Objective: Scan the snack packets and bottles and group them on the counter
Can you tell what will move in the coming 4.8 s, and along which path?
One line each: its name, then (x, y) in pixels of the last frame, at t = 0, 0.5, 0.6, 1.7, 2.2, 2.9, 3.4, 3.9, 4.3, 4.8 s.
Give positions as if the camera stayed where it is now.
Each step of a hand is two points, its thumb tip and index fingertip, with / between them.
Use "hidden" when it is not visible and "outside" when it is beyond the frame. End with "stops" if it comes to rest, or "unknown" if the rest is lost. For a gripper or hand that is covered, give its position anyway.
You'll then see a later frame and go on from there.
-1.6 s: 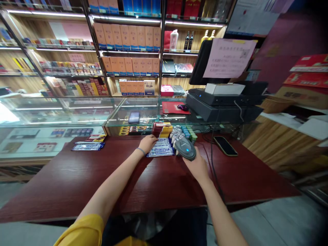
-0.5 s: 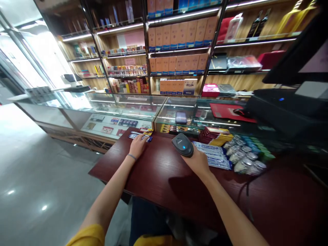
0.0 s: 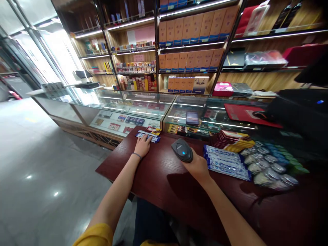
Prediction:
gray handheld barcode scanner: (182, 151) (186, 152) (187, 152) (188, 150) (195, 145) (259, 173) (294, 189) (288, 186) (271, 175) (216, 153)
blue and white snack stick packet: (148, 137) (153, 144) (155, 144) (168, 140) (175, 133) (223, 152) (231, 157) (230, 157) (227, 155) hidden
left hand: (149, 143)/(152, 137) (151, 144)/(156, 141) (152, 144)/(156, 142) (167, 141)/(169, 139) (173, 142)/(171, 134) (210, 155)/(213, 149) (222, 158)/(225, 156) (222, 158)/(226, 156) (211, 150)/(214, 148) (170, 144)/(173, 140)
right hand: (182, 158)/(184, 152) (186, 159)/(188, 153) (186, 159)/(188, 152) (188, 159)/(191, 151) (196, 155)/(199, 148) (256, 183)/(265, 173) (291, 200)/(300, 192) (285, 197)/(295, 188) (267, 184)/(276, 175) (214, 161)/(219, 154)

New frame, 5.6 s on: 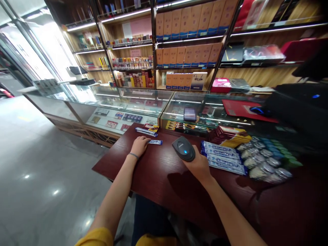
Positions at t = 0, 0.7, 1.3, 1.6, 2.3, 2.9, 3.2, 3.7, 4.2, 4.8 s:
gray handheld barcode scanner: (184, 149) (182, 152) (184, 151) (206, 143) (292, 167) (314, 179) (305, 169) (243, 139) (196, 133) (184, 139)
blue and white snack stick packet: (152, 142) (158, 141) (159, 140) (164, 140) (225, 151) (225, 151) (229, 151) hidden hidden hidden
left hand: (148, 142)/(151, 140) (158, 140)/(159, 141) (159, 141)/(160, 139) (166, 141)/(167, 137) (217, 154)/(222, 152) (223, 158)/(228, 157) (218, 151)/(222, 149) (172, 135)/(175, 133) (147, 134)/(152, 128) (145, 135)/(148, 130)
right hand: (183, 156)/(187, 150) (183, 159)/(186, 146) (185, 159)/(188, 150) (203, 151)/(208, 144) (282, 174)/(293, 168) (300, 185)/(313, 182) (293, 176)/(304, 171) (236, 148)/(244, 141) (194, 140)/(200, 135) (184, 146)/(187, 141)

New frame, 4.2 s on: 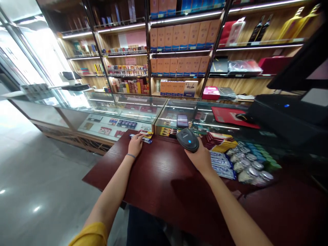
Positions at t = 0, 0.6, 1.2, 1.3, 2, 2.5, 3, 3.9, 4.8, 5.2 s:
gray handheld barcode scanner: (188, 140) (177, 146) (185, 148) (183, 149) (178, 152) (190, 148) (235, 168) (264, 184) (191, 148) (182, 149)
blue and white snack stick packet: (141, 138) (141, 139) (151, 140) (153, 142) (155, 143) (167, 142) (197, 147) (217, 156) hidden hidden
left hand: (142, 141)/(146, 135) (139, 142)/(142, 136) (152, 141)/(153, 140) (155, 143)/(156, 142) (156, 143)/(158, 141) (163, 147)/(164, 140) (190, 152)/(193, 148) (212, 158)/(216, 156) (144, 142)/(148, 135) (140, 143)/(144, 138)
right hand: (186, 147)/(191, 142) (177, 153)/(180, 148) (183, 155)/(187, 148) (182, 156)/(185, 148) (179, 159)/(181, 151) (190, 157)/(194, 149) (233, 177)/(240, 168) (263, 194)/(266, 182) (191, 155)/(191, 149) (182, 155)/(183, 149)

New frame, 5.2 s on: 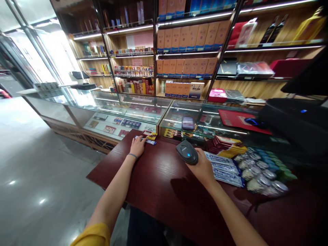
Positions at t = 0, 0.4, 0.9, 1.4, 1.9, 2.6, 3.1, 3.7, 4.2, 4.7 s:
gray handheld barcode scanner: (187, 152) (190, 155) (191, 155) (187, 157) (185, 159) (209, 158) (266, 178) (296, 193) (275, 177) (227, 154)
blue and white snack stick packet: (147, 141) (147, 144) (159, 147) (160, 149) (163, 147) (180, 141) (221, 156) (225, 161) (226, 161) hidden
left hand: (144, 143)/(147, 138) (146, 144)/(147, 142) (157, 147)/(157, 147) (159, 143)/(162, 147) (163, 147)/(164, 145) (177, 149)/(176, 144) (210, 157)/(215, 155) (216, 158)/(221, 157) (212, 154)/(217, 152) (174, 144)/(177, 141)
right hand: (187, 159)/(188, 153) (189, 160)/(191, 155) (191, 161)/(193, 156) (188, 166)/(188, 155) (187, 167)/(188, 159) (210, 168)/(213, 159) (263, 189)/(270, 179) (293, 206)/(302, 200) (270, 188)/(279, 177) (224, 163)/(228, 153)

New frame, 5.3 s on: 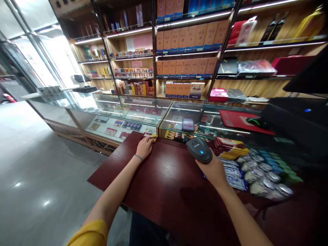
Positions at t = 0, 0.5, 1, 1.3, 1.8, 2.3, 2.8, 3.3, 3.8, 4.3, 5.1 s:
gray handheld barcode scanner: (199, 150) (190, 154) (195, 153) (203, 154) (187, 162) (198, 155) (243, 148) (296, 164) (320, 177) (276, 160) (194, 149)
red and yellow snack packet: (151, 137) (151, 138) (159, 135) (170, 142) (166, 142) (169, 141) (196, 136) (243, 146) (244, 145) (240, 144) hidden
left hand: (151, 144)/(155, 139) (151, 143)/(154, 138) (157, 139)/(157, 136) (168, 143)/(167, 141) (166, 144)/(163, 141) (171, 146)/(167, 141) (193, 139)/(191, 135) (232, 147)/(239, 143) (238, 150)/(247, 149) (210, 145)/(214, 136) (156, 144)/(153, 136)
right hand: (197, 158)/(200, 150) (188, 161)/(191, 156) (193, 161)/(196, 155) (200, 162)/(204, 156) (189, 170)/(191, 162) (198, 165)/(202, 157) (239, 158)/(244, 148) (286, 171)/(294, 164) (309, 183)/(318, 176) (266, 168)/(271, 161) (193, 156)/(194, 149)

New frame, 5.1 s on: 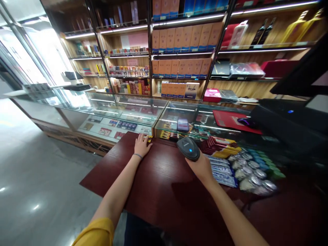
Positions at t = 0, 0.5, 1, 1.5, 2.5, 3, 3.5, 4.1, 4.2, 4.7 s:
gray handheld barcode scanner: (189, 149) (184, 154) (197, 156) (201, 156) (192, 158) (237, 166) (283, 182) (295, 187) (296, 187) (259, 169)
red and yellow snack packet: (146, 139) (149, 141) (155, 139) (166, 143) (166, 142) (198, 137) (236, 146) (237, 144) (238, 144) (233, 145)
left hand: (151, 144)/(148, 136) (152, 145)/(150, 141) (152, 140)/(154, 139) (161, 144)/(158, 142) (167, 146)/(160, 140) (198, 137)/(196, 132) (244, 149)/(246, 147) (249, 155)/(254, 150) (250, 156)/(256, 150) (204, 160)/(209, 152)
right hand: (187, 156)/(188, 149) (182, 161)/(184, 154) (194, 164)/(196, 157) (197, 164)/(200, 155) (194, 168)/(196, 158) (234, 176)/(240, 163) (278, 192)/(282, 180) (290, 195)/(291, 184) (290, 195)/(290, 186) (251, 177)/(250, 173)

